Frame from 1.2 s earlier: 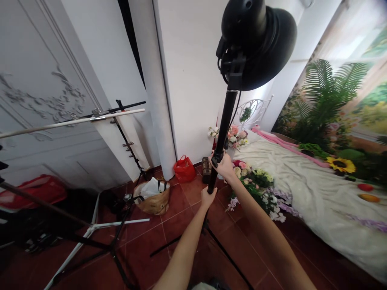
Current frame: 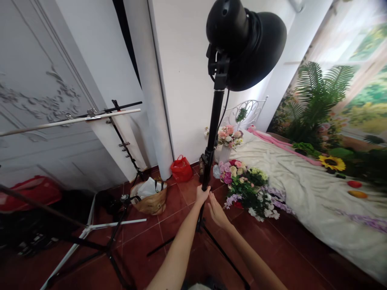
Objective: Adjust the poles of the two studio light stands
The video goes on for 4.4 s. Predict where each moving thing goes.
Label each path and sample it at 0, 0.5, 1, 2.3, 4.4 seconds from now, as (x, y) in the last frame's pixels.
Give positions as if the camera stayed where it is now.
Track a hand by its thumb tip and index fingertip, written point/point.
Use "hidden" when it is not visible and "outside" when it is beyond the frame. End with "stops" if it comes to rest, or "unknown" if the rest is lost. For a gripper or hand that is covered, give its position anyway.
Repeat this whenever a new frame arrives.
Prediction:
right hand: (210, 205)/(209, 193) (212, 192)/(209, 184) (211, 189)/(208, 189) (210, 186)/(213, 192) (220, 240)/(221, 248)

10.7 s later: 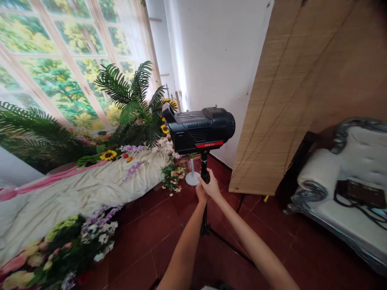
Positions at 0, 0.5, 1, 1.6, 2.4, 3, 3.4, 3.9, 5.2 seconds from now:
black light stand with ZHEYU LED light: (204, 170) (204, 174) (205, 170) (205, 163) (205, 147) stops
right hand: (199, 178)/(203, 170) (199, 180)/(199, 176) (199, 179)/(200, 177) (199, 174)/(200, 171) (197, 160)/(200, 159) (205, 173)/(208, 168) (213, 200)/(212, 194) (213, 198)/(213, 191) (213, 190)/(211, 194)

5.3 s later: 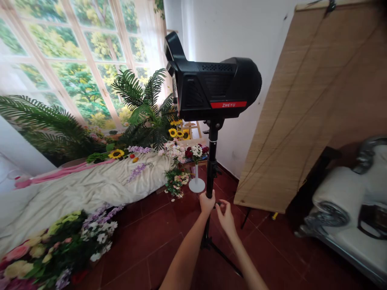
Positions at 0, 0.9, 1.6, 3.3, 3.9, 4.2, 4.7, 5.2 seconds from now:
right hand: (217, 204)/(218, 202) (219, 205)/(219, 204) (220, 202)/(220, 209) outside unknown

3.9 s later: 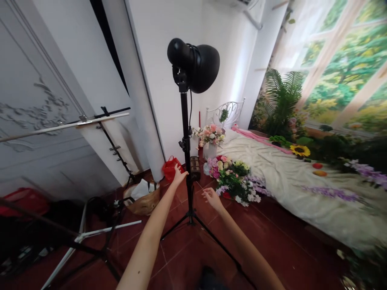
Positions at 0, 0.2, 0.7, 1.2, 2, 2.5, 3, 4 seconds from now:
black light stand with dome reflector lamp: (186, 139) (186, 138) (186, 137) (189, 133) (192, 130) stops
left hand: (189, 172)/(178, 163) (194, 166)/(189, 160) (194, 169)/(192, 173) stops
right hand: (205, 193)/(205, 191) (204, 183)/(205, 180) (197, 174)/(195, 173) (192, 174)/(193, 176) (193, 175)/(191, 175) unknown

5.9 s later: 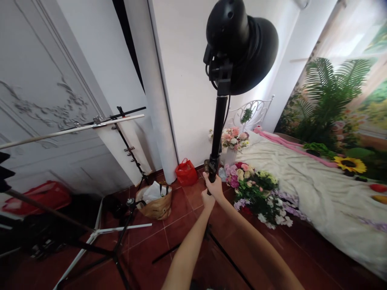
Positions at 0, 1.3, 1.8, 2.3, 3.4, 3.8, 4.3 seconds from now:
black light stand with dome reflector lamp: (216, 139) (216, 153) (215, 163) (214, 166) (212, 167) stops
left hand: (215, 191)/(215, 193) (215, 202)/(211, 193) unknown
right hand: (206, 174)/(207, 178) (204, 191)/(206, 192) (205, 196)/(207, 196) unknown

